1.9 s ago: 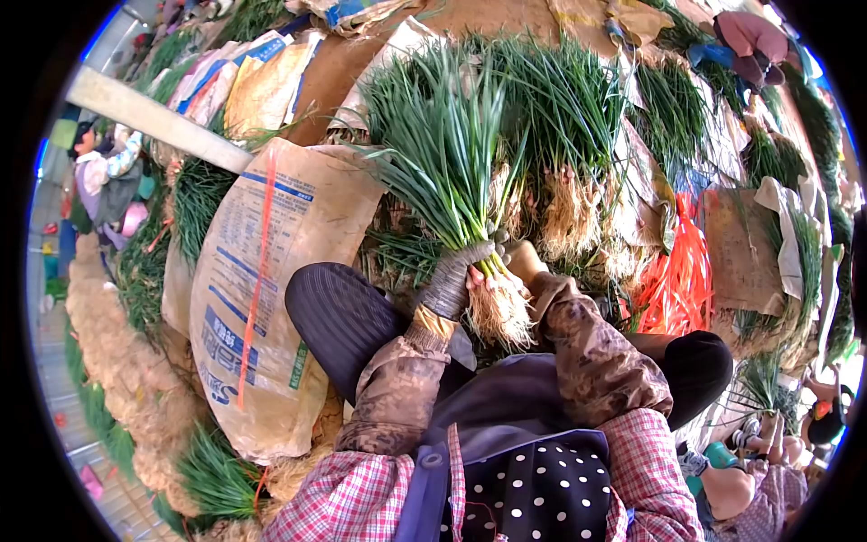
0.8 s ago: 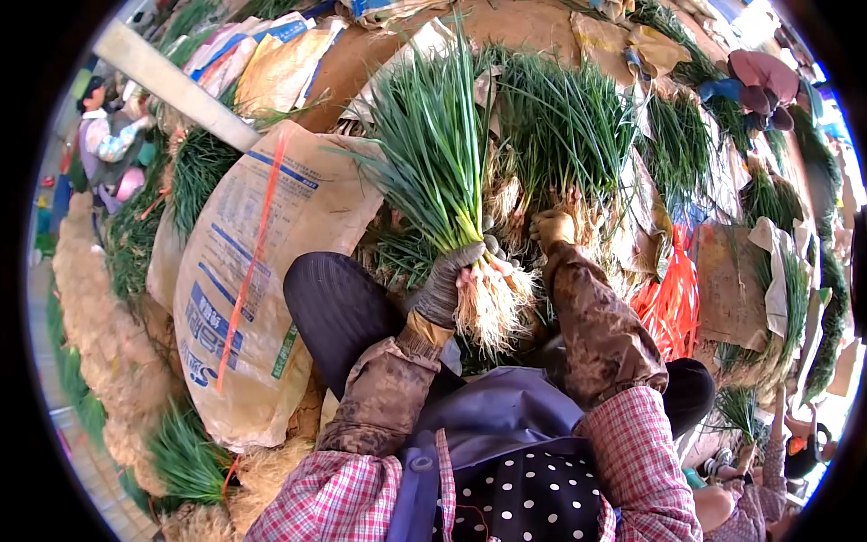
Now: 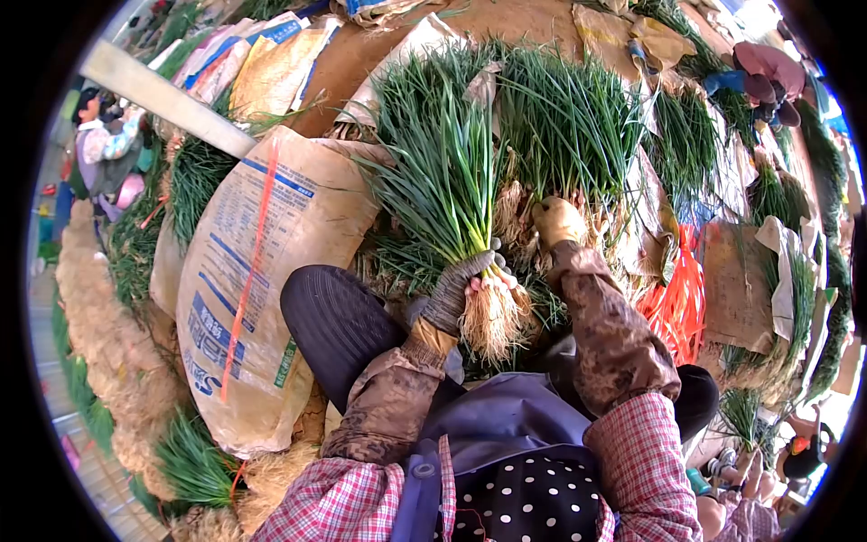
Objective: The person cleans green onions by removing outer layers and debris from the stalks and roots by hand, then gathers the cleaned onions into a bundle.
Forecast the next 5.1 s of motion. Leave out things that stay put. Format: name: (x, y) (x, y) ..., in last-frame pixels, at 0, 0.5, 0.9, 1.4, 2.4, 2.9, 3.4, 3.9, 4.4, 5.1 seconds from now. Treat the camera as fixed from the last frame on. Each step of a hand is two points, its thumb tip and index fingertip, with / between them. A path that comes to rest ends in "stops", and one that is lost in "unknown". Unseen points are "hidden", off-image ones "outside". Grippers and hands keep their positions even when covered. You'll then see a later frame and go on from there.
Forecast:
bunch of green onions: (463, 224) (470, 236) (465, 233) (449, 228) (476, 235) (478, 232) (476, 237) (416, 217) (425, 242) (323, 305)
left hand: (486, 253)/(500, 242) (498, 264)/(507, 262) (496, 264)/(506, 262) (478, 255)/(488, 251) (502, 271)/(510, 270) (503, 276)/(498, 281) (496, 271)/(516, 269) (460, 257)/(477, 219) (445, 270)/(469, 259) (342, 409)/(367, 401)
right hand: (539, 211)/(547, 210) (522, 254)/(519, 254) (548, 231)/(539, 236) (525, 311)/(531, 312) (509, 297)/(505, 290) (509, 242)/(508, 241) (526, 301)/(526, 297) (557, 335)/(591, 274) (481, 343)/(501, 278) (467, 371)/(461, 323)

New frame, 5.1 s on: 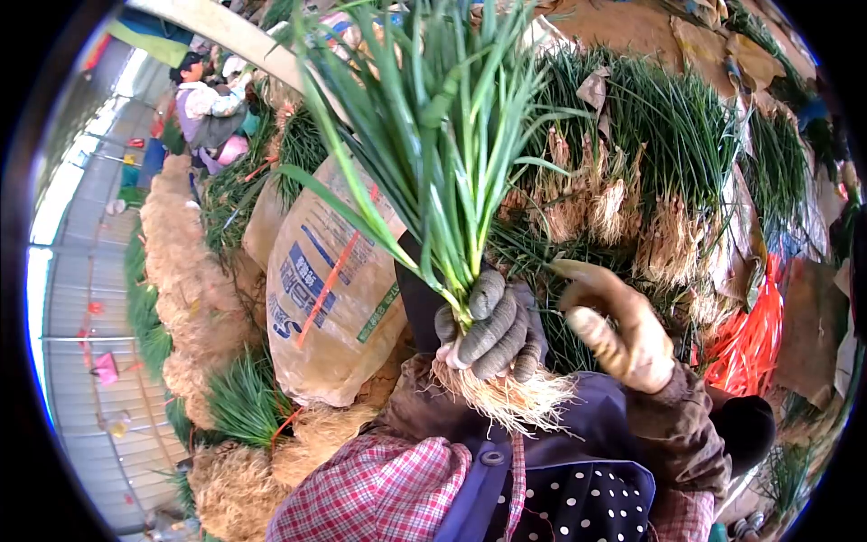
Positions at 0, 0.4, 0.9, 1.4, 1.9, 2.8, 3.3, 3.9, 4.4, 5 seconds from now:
bunch of green onions: (454, 224) (518, 234) (342, 161) (339, 238) (343, 240) (341, 245) (340, 242) stops
left hand: (442, 333)/(478, 315) (507, 324)/(565, 293) (358, 220)/(377, 201) (354, 252)/(361, 250) (343, 270)/(330, 273) (395, 283)/(394, 275) (399, 277)/(401, 271) (356, 224)/(348, 211) (588, 314)/(585, 276) (629, 284)/(632, 291)
right hand: (570, 315)/(571, 272) (590, 287)/(585, 271) (588, 318)/(580, 334) (587, 319)/(578, 318) (586, 326)/(576, 325) (580, 334)/(571, 333) (580, 340)/(570, 336) (688, 239)/(691, 237) (670, 261)/(670, 275) (644, 292)/(649, 293)

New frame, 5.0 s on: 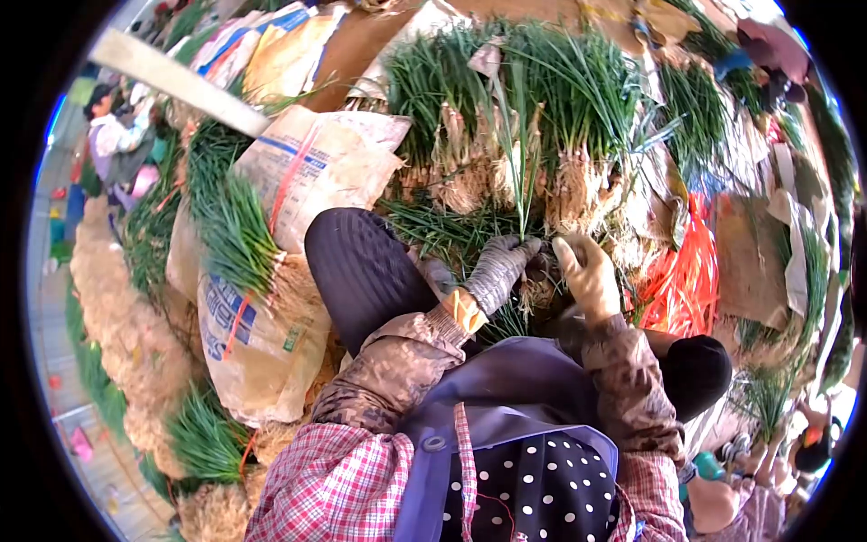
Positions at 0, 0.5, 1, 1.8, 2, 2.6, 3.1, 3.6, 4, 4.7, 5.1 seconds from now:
bunch of green onions: (522, 203) (554, 210) (539, 168) (585, 186) (577, 196) (530, 176) (517, 177) (519, 182) (523, 199) (528, 193) (532, 198)
left hand: (538, 240)/(542, 247) (549, 242)/(555, 254) (549, 210)/(554, 215) (593, 227)/(592, 230) (589, 236)/(585, 237) (542, 215)/(541, 220) (540, 214)/(542, 214) (545, 210)/(544, 217) (547, 227)/(545, 231) (540, 236)/(527, 238) (548, 244)/(540, 243)
right hand: (555, 245)/(561, 245) (560, 247)/(554, 247) (626, 162)/(629, 164) (580, 294)/(587, 297) (595, 246)/(591, 243) (559, 240)/(572, 235) (566, 210)/(573, 213) (597, 171)/(606, 180) (557, 213)/(549, 226) (544, 220)/(542, 222) (552, 231)/(547, 236)

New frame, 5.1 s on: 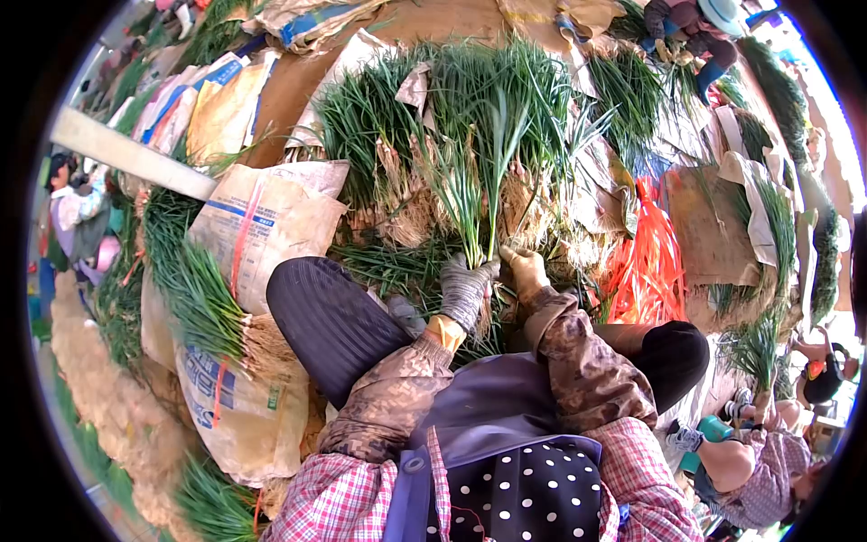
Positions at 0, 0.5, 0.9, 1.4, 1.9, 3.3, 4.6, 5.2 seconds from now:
bunch of green onions: (474, 224) (469, 215) (458, 214) (465, 203) (500, 237) (488, 232) (411, 176) (461, 209)
left hand: (497, 266)/(489, 265) (490, 249)/(489, 254) (481, 239)/(478, 237) (490, 240)/(491, 235) (515, 277)/(509, 284) (512, 274)/(509, 267) (443, 212)/(437, 205) (490, 238)/(490, 236)
right hand: (500, 250)/(497, 256) (564, 174)/(568, 175) (543, 291)/(541, 294) (557, 154)/(564, 157) (522, 259)/(522, 263) (524, 268)/(503, 289) (499, 291)/(515, 291) (493, 267)/(497, 265)

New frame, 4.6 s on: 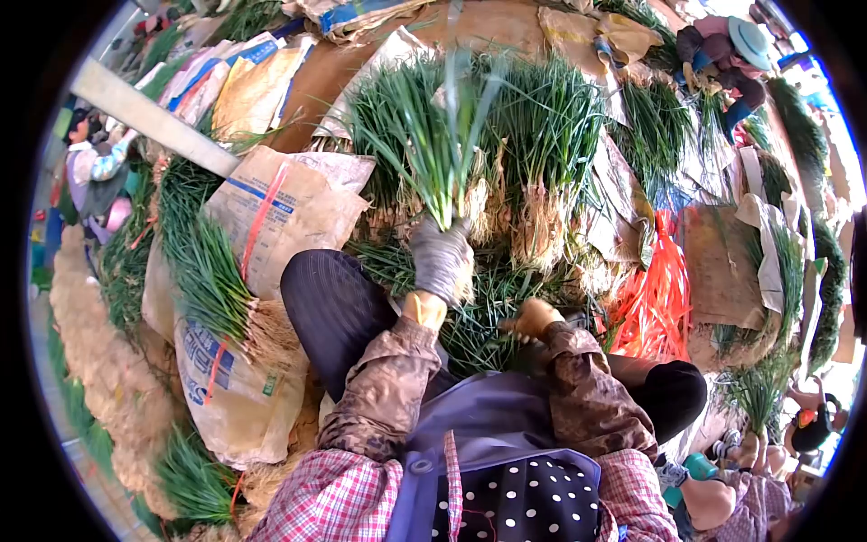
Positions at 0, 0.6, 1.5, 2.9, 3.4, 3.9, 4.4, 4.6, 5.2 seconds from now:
bunch of green onions: (442, 183) (486, 222) (436, 198) (432, 196) (438, 218) (452, 223) (446, 213) (436, 215) (364, 196)
left hand: (469, 224)/(463, 216) (511, 255)/(511, 253) (471, 229)/(474, 220) (471, 238)/(465, 232) (474, 245)/(468, 236) (485, 251)/(476, 247) (477, 256)/(466, 250) (471, 255)/(458, 246) (418, 211)/(415, 196)
right hand: (511, 308)/(527, 309) (511, 284)/(514, 282) (506, 211)/(509, 207) (479, 291)/(485, 292) (505, 208)/(515, 210) (496, 269)/(497, 265) (487, 245)/(490, 244) (494, 247)/(498, 248) (498, 297)/(502, 287)

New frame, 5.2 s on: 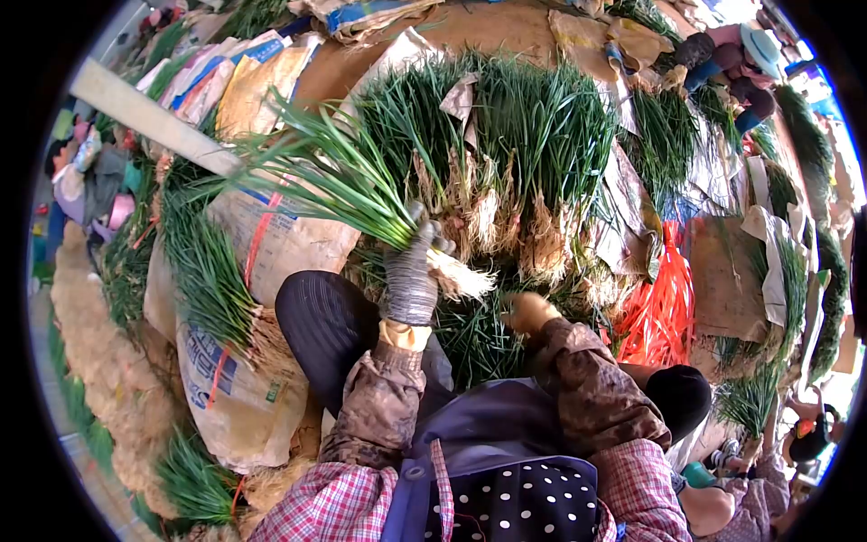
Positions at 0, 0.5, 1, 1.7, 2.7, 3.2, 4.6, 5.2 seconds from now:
bunch of green onions: (373, 210) (439, 225) (448, 233) (437, 228) (445, 235) (463, 246) (449, 231) (447, 232)
left hand: (428, 227)/(425, 211) (483, 254)/(478, 249) (483, 262)/(474, 267) (474, 252)/(471, 255) (480, 269)/(472, 272) (493, 286)/(491, 286) (482, 259)/(476, 264) (488, 262)/(484, 257)
right hand: (505, 310)/(509, 300) (502, 250)/(507, 252) (488, 238)/(486, 236) (511, 194)/(519, 198) (478, 255)/(483, 250) (504, 264)/(512, 267) (496, 240)/(499, 239) (504, 278)/(507, 276)

